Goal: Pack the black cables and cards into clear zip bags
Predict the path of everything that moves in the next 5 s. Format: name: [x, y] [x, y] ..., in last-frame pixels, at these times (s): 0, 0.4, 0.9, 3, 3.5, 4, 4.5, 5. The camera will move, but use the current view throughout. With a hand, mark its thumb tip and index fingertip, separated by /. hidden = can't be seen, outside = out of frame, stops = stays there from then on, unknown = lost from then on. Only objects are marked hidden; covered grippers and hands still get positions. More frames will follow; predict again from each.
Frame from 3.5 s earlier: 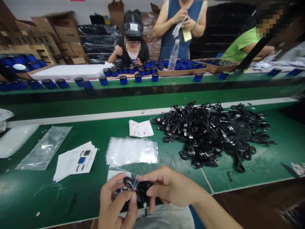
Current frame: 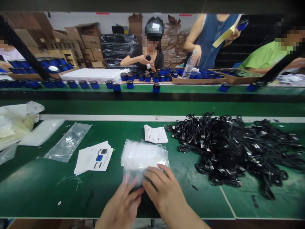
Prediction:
clear zip bag: [137, 174] [150, 159] [136, 171] [143, 180] [143, 180] [129, 187] [136, 180] [137, 182]
left hand: [130, 183]/[133, 170] [138, 177]/[129, 161] [136, 171]/[136, 163] unknown
right hand: [150, 179]/[143, 182] [160, 164]/[154, 169] [155, 183]/[148, 180] [146, 193]/[144, 198] [148, 196]/[145, 202] [149, 207]/[139, 201] [156, 178]/[155, 186] [145, 126]/[151, 125]

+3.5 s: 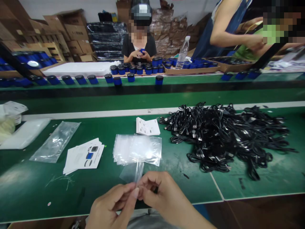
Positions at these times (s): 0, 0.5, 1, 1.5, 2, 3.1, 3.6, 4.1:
clear zip bag: [133, 174] [120, 182] [128, 175] [129, 176] [119, 170] [125, 163] [130, 169] [129, 168]
folded white instruction card: hidden hidden hidden [147, 127] [145, 173] [138, 175] [129, 167] [127, 166]
right hand: [139, 189]/[136, 195] [141, 199]/[131, 194] [147, 171]/[147, 178] [136, 120]/[143, 119] [148, 158]/[154, 170] [145, 184]/[143, 194] [140, 180]/[144, 174] [181, 138]/[177, 138]

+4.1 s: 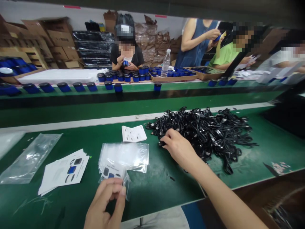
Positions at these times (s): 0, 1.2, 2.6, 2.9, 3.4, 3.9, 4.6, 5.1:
clear zip bag: [115, 177] [112, 180] [113, 185] [108, 183] [111, 196] [101, 206] [107, 199] [102, 208]
folded white instruction card: [112, 176] [110, 178] [110, 182] [104, 181] [98, 196] [95, 197] [100, 193] [91, 205]
coiled black cable: [163, 143] [122, 190] [119, 193] [115, 190] [117, 196] [110, 212] [113, 207] [112, 210]
left hand: [124, 188]/[124, 195] [118, 194]/[119, 200] [119, 203]/[123, 214] [118, 204]/[122, 217] [108, 195]/[107, 196] [114, 201]/[105, 195] [113, 193]/[108, 191] [81, 200]/[90, 192]
right hand: [166, 142]/[163, 142] [132, 186]/[125, 188] [127, 196]/[124, 202] [125, 186]/[124, 194] [133, 188]/[126, 194] [118, 215]/[110, 204] [124, 197]/[117, 203] [124, 217]/[130, 206]

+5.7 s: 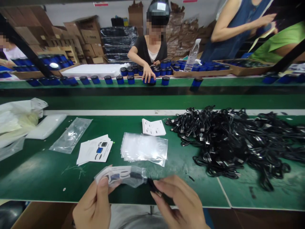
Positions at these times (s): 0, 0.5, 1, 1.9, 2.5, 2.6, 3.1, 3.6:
clear zip bag: [122, 176] [132, 181] [134, 183] [133, 186] [136, 190] [136, 189] [142, 191] [141, 172]
folded white instruction card: [116, 176] [122, 183] [124, 185] [123, 184] [124, 185] [124, 185] [132, 179] [139, 174]
coiled black cable: [144, 181] [146, 179] [142, 183] [138, 186] [132, 189] [131, 189] [134, 188] [140, 174]
left hand: [106, 176]/[111, 176] [138, 182]/[129, 170] [139, 186]/[134, 178] [136, 187]/[133, 194] [135, 188]/[138, 180] [134, 192]/[141, 186] [145, 202]/[144, 172] [141, 174]/[139, 169]
right hand: [157, 194]/[153, 187] [156, 175]/[158, 187] [149, 186]/[152, 180] [148, 197]/[149, 191] [142, 192]/[158, 194] [140, 192]/[157, 183] [146, 187]/[160, 190] [155, 168]/[155, 177]

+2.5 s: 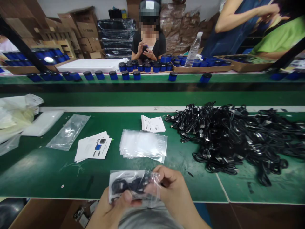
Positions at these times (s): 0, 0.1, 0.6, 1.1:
clear zip bag: [135, 186] [135, 186] [141, 188] [140, 169]
folded white instruction card: [123, 182] [123, 182] [131, 176] [137, 170]
coiled black cable: [131, 186] [130, 186] [133, 185] [139, 171]
left hand: [133, 185]/[137, 177] [132, 189]/[140, 182] [144, 199]/[143, 169] [140, 170]/[137, 166]
right hand: [141, 189]/[157, 191] [139, 189]/[156, 180] [145, 184]/[159, 187] [154, 164]/[154, 173]

